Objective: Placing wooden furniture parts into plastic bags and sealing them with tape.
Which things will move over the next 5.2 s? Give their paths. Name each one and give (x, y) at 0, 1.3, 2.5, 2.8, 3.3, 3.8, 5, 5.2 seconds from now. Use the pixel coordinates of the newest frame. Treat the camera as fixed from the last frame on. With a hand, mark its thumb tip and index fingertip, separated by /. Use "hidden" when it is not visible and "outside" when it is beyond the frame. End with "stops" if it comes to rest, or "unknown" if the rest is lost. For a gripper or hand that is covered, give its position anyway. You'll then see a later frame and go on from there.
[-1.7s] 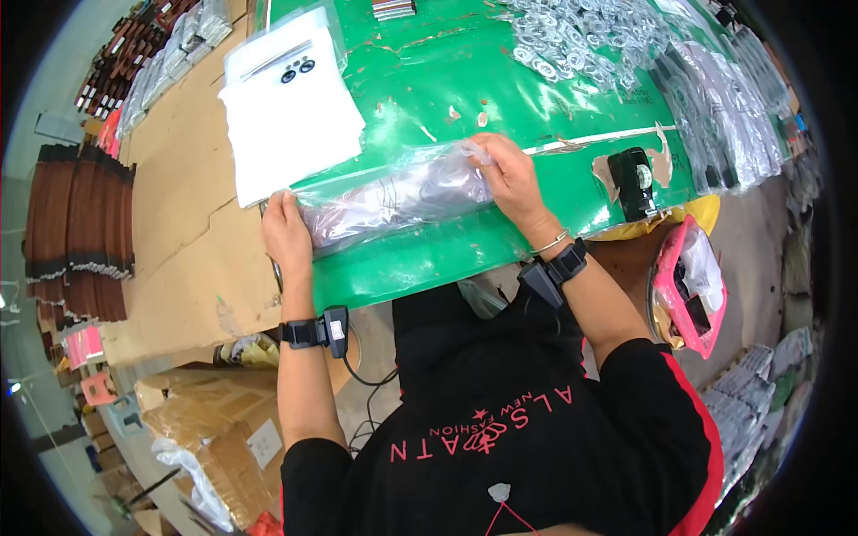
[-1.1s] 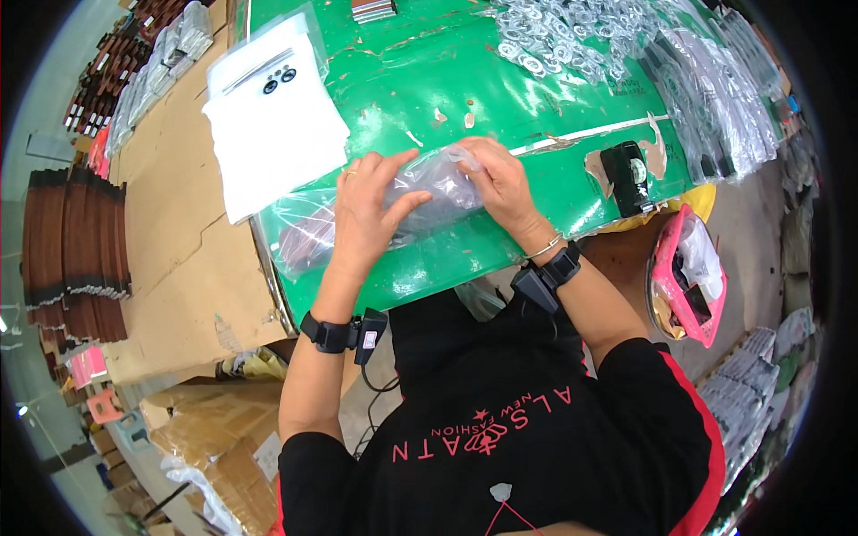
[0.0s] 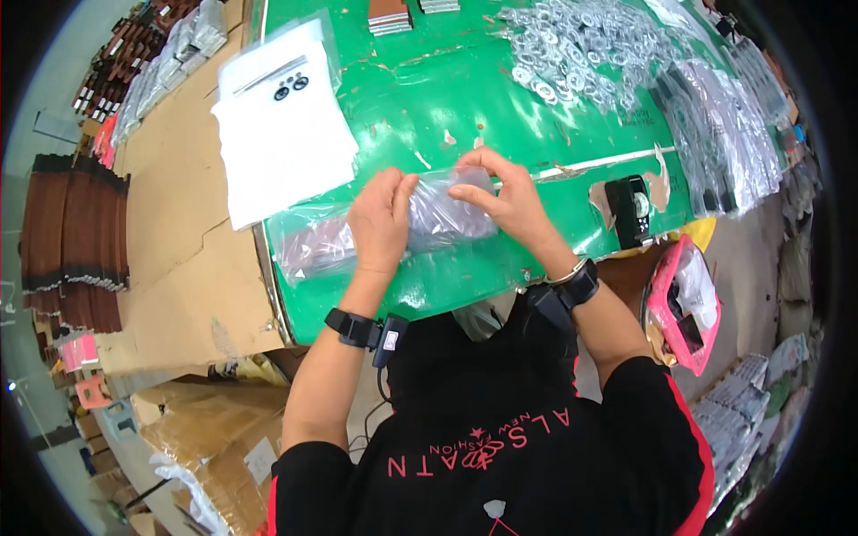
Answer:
wooden slats in a clear plastic bag: (386, 225) (410, 196) (440, 227) (437, 228) (453, 224) (538, 209) (579, 221) (569, 217)
left hand: (412, 175)/(397, 196) (462, 163)/(443, 154) (503, 207)/(490, 201) (490, 210)/(512, 205) (486, 235)/(512, 209) (561, 210)/(582, 181) (602, 235)/(631, 219) (589, 238)/(617, 222)
right hand: (454, 192)/(459, 171) (471, 153)/(489, 154) (526, 200)/(526, 172) (527, 199)/(525, 171) (533, 188)/(524, 157) (613, 225)/(642, 206) (622, 237)/(618, 239) (586, 251)/(588, 258)

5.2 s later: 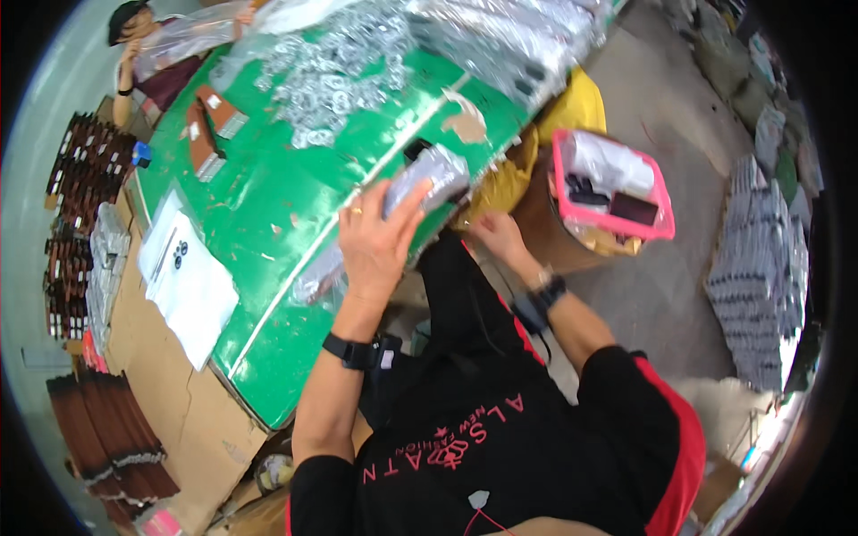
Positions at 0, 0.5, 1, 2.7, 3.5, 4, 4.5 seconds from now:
wooden slats in a clear plastic bag: (378, 225) (325, 303) (325, 300) (302, 292) (302, 295) (317, 298) (317, 254)
left hand: (416, 225)/(423, 195) (357, 276)/(370, 245) (359, 266)/(362, 243) (342, 367)/(254, 340) (254, 336)/(262, 322) (273, 343)/(282, 332) (310, 325)/(303, 312)
right hand: (469, 223)/(477, 228) (358, 241)/(368, 243) (369, 238)/(382, 229) (345, 241)/(302, 216) (345, 263)/(312, 221) (356, 264)/(323, 228) (353, 201)/(318, 185)

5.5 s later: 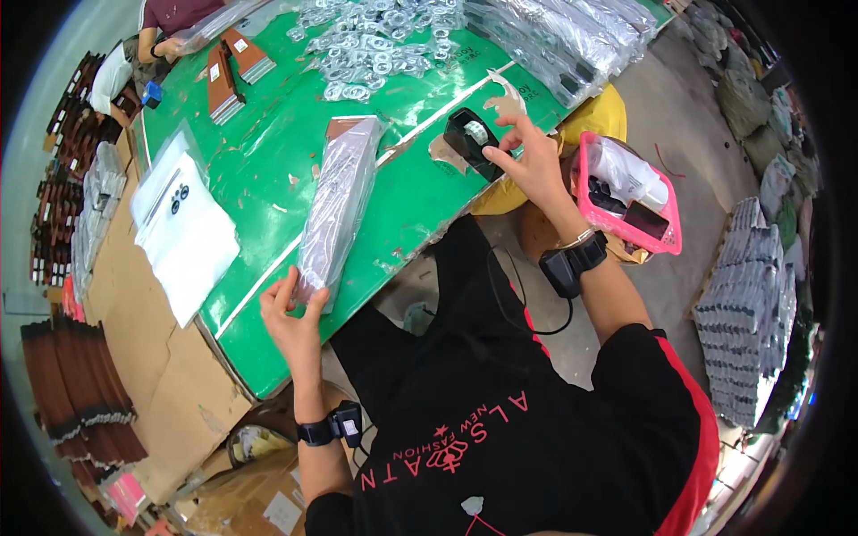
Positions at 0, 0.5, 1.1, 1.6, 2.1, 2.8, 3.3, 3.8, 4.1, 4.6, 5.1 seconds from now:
wooden slats in a clear plastic bag: (337, 205) (332, 207) (331, 209) (347, 197) (341, 202) (343, 203) (348, 198) (346, 201) (348, 202) (313, 206) (319, 200)
left hand: (323, 295)/(293, 270) (322, 290)/(293, 270) (317, 296)/(288, 276) (329, 288)/(298, 264) (321, 296)/(291, 272) (343, 283)/(286, 270) (350, 283)/(291, 265) (344, 285)/(304, 266) (334, 286)/(302, 265) (283, 284)/(307, 280) (284, 290)/(308, 287)
right hand: (484, 154)/(499, 126) (509, 156)/(515, 144) (508, 177)/(505, 177) (516, 175)/(515, 176) (514, 217)/(515, 220) (325, 274)/(332, 276) (325, 268)/(346, 272) (342, 280)/(351, 275) (352, 282)/(358, 273) (336, 278)/(347, 269) (337, 302)/(295, 295)

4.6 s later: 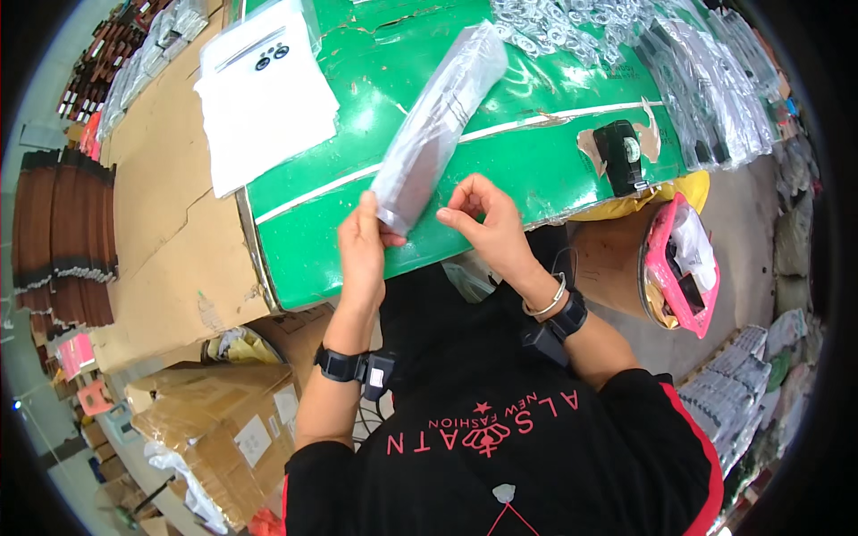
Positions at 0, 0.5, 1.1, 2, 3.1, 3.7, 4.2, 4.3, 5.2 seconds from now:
wooden slats in a clear plastic bag: (436, 127) (449, 124) (450, 152) (465, 139) (465, 155) (452, 157) (448, 154) (450, 151) (430, 148)
left hand: (376, 192)/(398, 199) (373, 199)/(396, 207) (378, 230)/(360, 179) (438, 195)/(411, 129) (549, 208)/(579, 141) (457, 177)/(447, 116) (456, 167)/(464, 127) (455, 163)/(457, 124) (411, 141)/(416, 130)
right hand: (440, 211)/(455, 207) (431, 237)/(397, 211) (619, 177)/(640, 163) (619, 193)/(617, 195) (598, 233)/(595, 235) (471, 149)/(483, 161) (481, 152)/(490, 152) (484, 151)/(492, 143) (453, 155)/(468, 142)

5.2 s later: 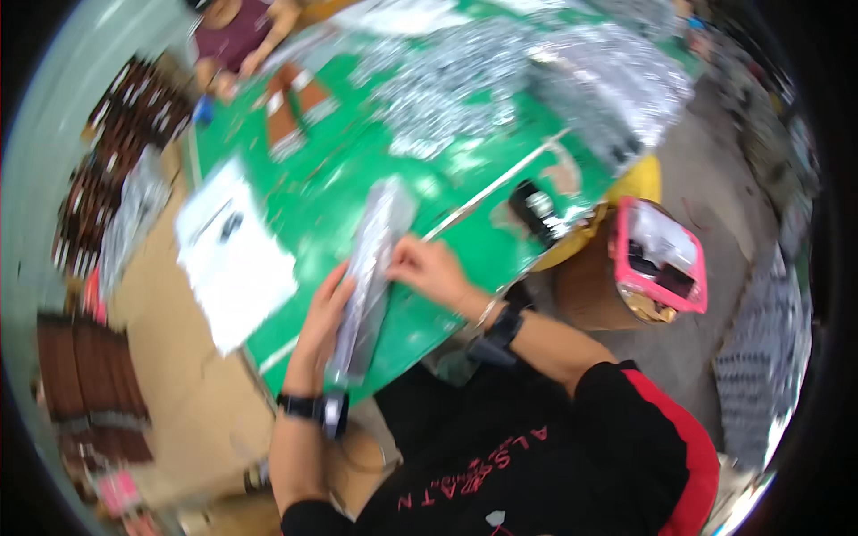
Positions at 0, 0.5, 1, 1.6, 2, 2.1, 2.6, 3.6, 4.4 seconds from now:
wooden slats in a clear plastic bag: (370, 279) (451, 337) (591, 205) (661, 9) (639, 45) (642, 46) (642, 44) hidden hidden
yellow woven sack with rolled-down rim: hidden hidden hidden hidden hidden hidden hidden (590, 214) (550, 269)
left hand: (353, 279)/(358, 264) (408, 339)/(415, 324) (433, 214)/(452, 209) (371, 299)/(364, 289) (361, 330)/(344, 315) (357, 333)/(339, 317) (350, 328)/(334, 298) (426, 369)/(430, 373) (440, 367)/(441, 356)
right hand: (391, 277)/(400, 261) (505, 315)/(463, 294) (638, 215)/(662, 156) (686, 62)/(699, 44) (668, 82)/(673, 61) (669, 83)/(673, 61) (682, 75)/(686, 64) (558, 256)/(570, 227) (560, 339)/(553, 324)

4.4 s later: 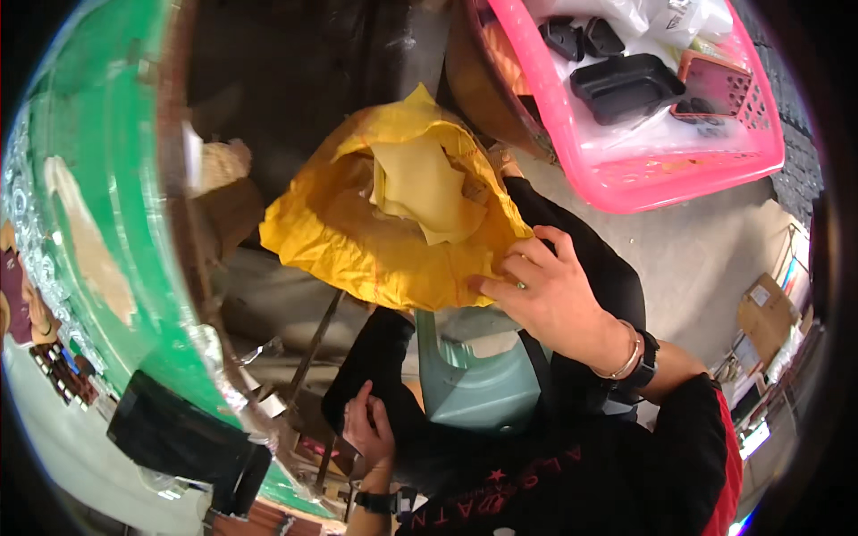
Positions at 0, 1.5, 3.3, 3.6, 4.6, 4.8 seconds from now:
yellow woven sack with rolled-down rim: (399, 208) (409, 212) (413, 216) (418, 221) (465, 174) (450, 171)
left hand: (375, 402)/(368, 385) (397, 405)/(391, 386) (361, 257)/(357, 243) (359, 261)/(350, 239) (390, 248)/(375, 225) (363, 244)/(362, 225)
right hand: (507, 299)/(479, 284) (518, 294)/(522, 281) (490, 233)/(494, 221) (395, 237)/(392, 223) (411, 186)/(413, 179) (423, 188)/(419, 174)

